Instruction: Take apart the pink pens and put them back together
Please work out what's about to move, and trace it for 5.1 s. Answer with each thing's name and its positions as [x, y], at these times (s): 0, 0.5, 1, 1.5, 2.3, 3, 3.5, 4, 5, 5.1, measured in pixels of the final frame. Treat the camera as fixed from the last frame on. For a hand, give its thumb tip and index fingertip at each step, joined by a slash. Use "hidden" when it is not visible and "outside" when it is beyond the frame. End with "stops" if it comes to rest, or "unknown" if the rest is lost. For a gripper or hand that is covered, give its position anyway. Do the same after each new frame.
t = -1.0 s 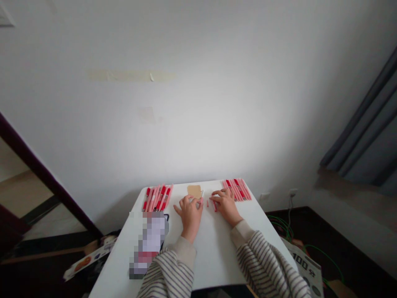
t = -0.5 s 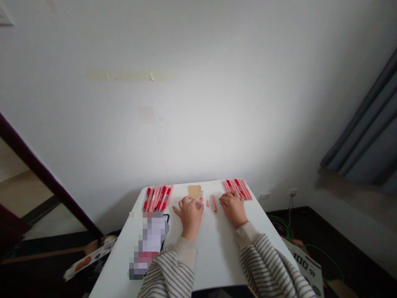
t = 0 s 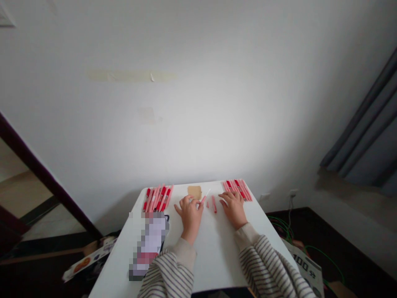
pink pen front section: [202, 201] [205, 204] [202, 200] [198, 199] [194, 201] [192, 202] hidden hidden hidden hidden
white ink refill: [207, 195] [212, 201] [212, 199] [212, 197] [214, 197] [212, 198] [210, 199] stops
left hand: [201, 204]/[200, 204] [206, 205]/[206, 204] [199, 203]/[199, 201] [195, 201]/[195, 200] [193, 203]/[192, 204] [192, 205]/[189, 205] [197, 205]/[195, 199] [199, 205]/[200, 203] [197, 207]/[196, 206] [197, 207]/[196, 206]

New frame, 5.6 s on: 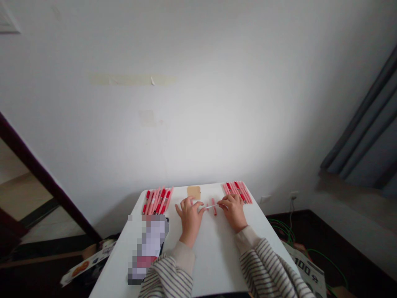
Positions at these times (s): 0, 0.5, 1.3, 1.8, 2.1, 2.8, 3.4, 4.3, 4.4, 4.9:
white ink refill: [210, 206] [210, 206] [202, 203] [203, 200] stops
left hand: [204, 210]/[203, 205] [203, 209]/[204, 208] [199, 212]/[199, 212] [200, 213]/[197, 206] [199, 216]/[192, 203] [200, 216]/[191, 203] [200, 215]/[192, 203] [207, 210]/[206, 206] stops
right hand: [220, 204]/[217, 204] [220, 203]/[216, 201] [222, 203]/[219, 197] [222, 205]/[219, 198] [222, 206]/[218, 200] [214, 210]/[207, 204] [214, 208]/[207, 202] [219, 201]/[216, 200] stops

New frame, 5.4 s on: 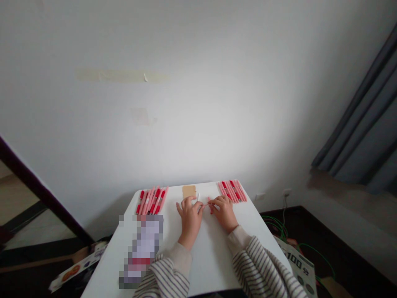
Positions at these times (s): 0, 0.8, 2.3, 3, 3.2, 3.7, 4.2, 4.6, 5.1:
left hand: [203, 207]/[203, 206] [204, 208]/[205, 207] [200, 205]/[200, 204] [200, 205]/[200, 203] [200, 205]/[201, 204] [203, 206]/[203, 205] [202, 206]/[202, 206] [201, 206]/[199, 202] [197, 207]/[195, 202]

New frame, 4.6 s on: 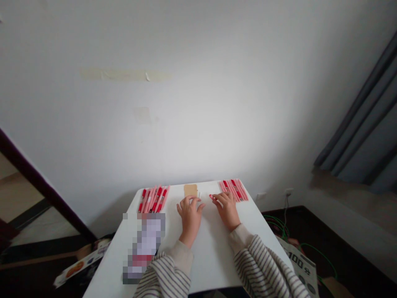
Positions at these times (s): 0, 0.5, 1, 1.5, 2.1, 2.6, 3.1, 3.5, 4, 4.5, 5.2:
white ink refill: [199, 198] [199, 198] [199, 198] [199, 200] [202, 200] [204, 201] stops
pink pen barrel with red end: [213, 198] [212, 201] [212, 206] stops
left hand: [202, 205]/[201, 201] [198, 206]/[197, 201] [199, 208]/[198, 206] [200, 208]/[199, 207] [197, 208]/[197, 208] [200, 206]/[201, 205] [202, 206]/[203, 205] [196, 206]/[195, 202] [193, 206]/[193, 206] [195, 205]/[197, 205] [196, 204]/[199, 204]
right hand: [213, 200]/[211, 196] [213, 201]/[210, 199] [213, 206]/[207, 206] [214, 205]/[207, 203] [215, 205]/[209, 201] [214, 202]/[209, 195] [212, 203]/[210, 203] stops

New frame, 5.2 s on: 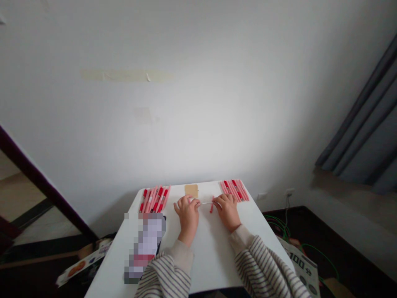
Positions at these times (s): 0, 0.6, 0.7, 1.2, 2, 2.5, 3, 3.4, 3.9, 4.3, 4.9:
pink pen front section: hidden hidden hidden [192, 203] [195, 202] [197, 203] [198, 203] [203, 204] stops
left hand: [197, 204]/[200, 204] [200, 205]/[202, 205] [200, 205]/[201, 205] [191, 203]/[190, 200] [194, 202]/[194, 201] [196, 204]/[196, 201] [198, 204]/[198, 202] [202, 205]/[202, 204] stops

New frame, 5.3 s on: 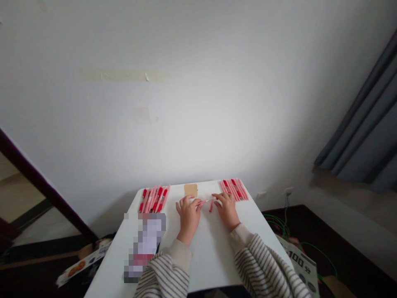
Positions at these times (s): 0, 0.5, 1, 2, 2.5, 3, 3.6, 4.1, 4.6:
pink pen barrel with red end: [211, 205] [212, 206] [211, 207] [217, 197] [215, 197] [211, 201] stops
right hand: [216, 201]/[212, 195] [213, 205]/[208, 202] [211, 206]/[208, 206] [218, 199]/[213, 194] [216, 200]/[211, 196] [214, 202]/[209, 199] stops

